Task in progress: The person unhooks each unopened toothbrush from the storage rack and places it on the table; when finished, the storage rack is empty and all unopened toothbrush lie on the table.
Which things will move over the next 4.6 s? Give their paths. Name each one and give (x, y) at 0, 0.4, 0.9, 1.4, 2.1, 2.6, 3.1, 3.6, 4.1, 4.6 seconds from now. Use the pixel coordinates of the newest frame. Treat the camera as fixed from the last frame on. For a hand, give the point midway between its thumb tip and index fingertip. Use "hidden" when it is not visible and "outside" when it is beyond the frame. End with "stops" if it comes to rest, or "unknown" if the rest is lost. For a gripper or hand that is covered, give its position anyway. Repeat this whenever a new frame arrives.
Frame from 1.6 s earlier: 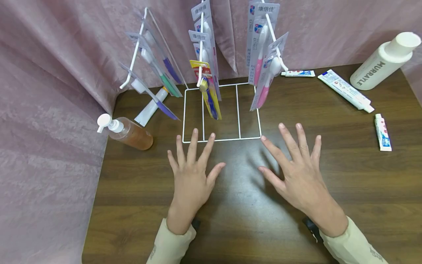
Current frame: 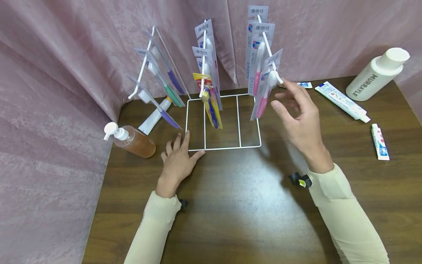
packaged pink toothbrush: (266, 91) (266, 91) (266, 91) (263, 91) (273, 90) (284, 93) (278, 110) (272, 122) stops
right hand: (274, 92) (272, 89) (270, 90) (266, 91) (275, 90) (287, 87) (279, 100) (272, 112) (270, 114) (270, 114)

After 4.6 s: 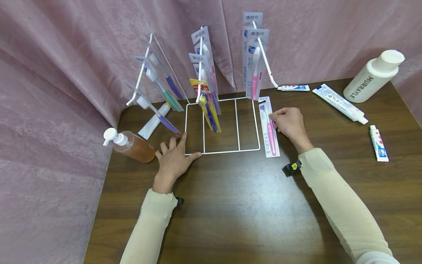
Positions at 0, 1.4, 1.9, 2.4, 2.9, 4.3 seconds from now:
packaged pink toothbrush: (255, 69) (255, 69) (255, 69) (255, 69) (258, 71) (283, 112)
right hand: (269, 117) (270, 112) (266, 84) (257, 72) (258, 72) (283, 104)

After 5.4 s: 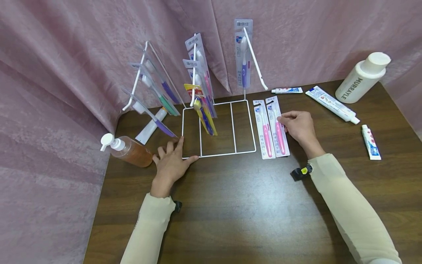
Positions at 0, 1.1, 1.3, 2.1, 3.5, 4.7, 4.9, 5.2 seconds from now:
packaged purple toothbrush: (244, 58) (244, 58) (244, 58) (244, 58) (243, 59) (281, 91) (290, 105) (294, 118)
right hand: (276, 117) (278, 118) (278, 118) (276, 112) (243, 61) (282, 84) (290, 97) (293, 108)

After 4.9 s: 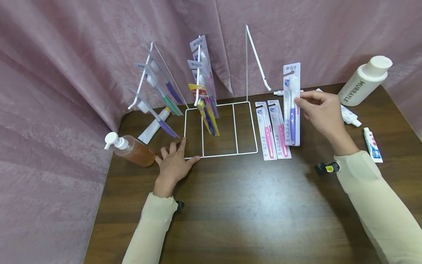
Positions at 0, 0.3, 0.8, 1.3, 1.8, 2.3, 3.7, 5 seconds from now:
packaged purple toothbrush: (292, 106) (296, 119) (295, 129) stops
right hand: (292, 98) (295, 110) (293, 119) (292, 118) (293, 118) (292, 117) (209, 112) (213, 112)

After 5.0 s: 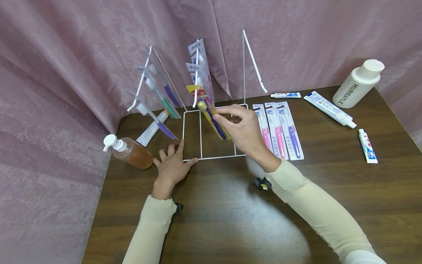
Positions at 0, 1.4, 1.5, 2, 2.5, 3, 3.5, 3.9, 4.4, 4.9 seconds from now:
blue toothbrush in yellow package: (211, 116) (251, 118) (259, 118) (293, 121) (301, 128) (301, 132) stops
right hand: (212, 114) (250, 115) (258, 113) (292, 112) (300, 118) (300, 123) stops

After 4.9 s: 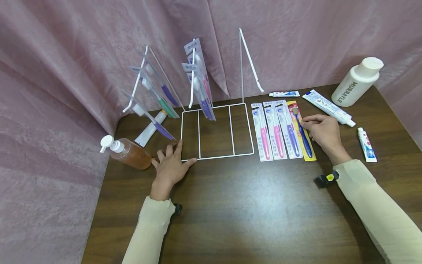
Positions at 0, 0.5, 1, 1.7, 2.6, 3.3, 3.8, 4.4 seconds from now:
packaged purple toothbrush: (201, 95) (201, 95) (201, 95) (199, 97) (228, 121) (260, 181) (269, 199) (274, 204)
right hand: (299, 121) (278, 112) (229, 101) (201, 99) (230, 122) (259, 176) (268, 192) (273, 196)

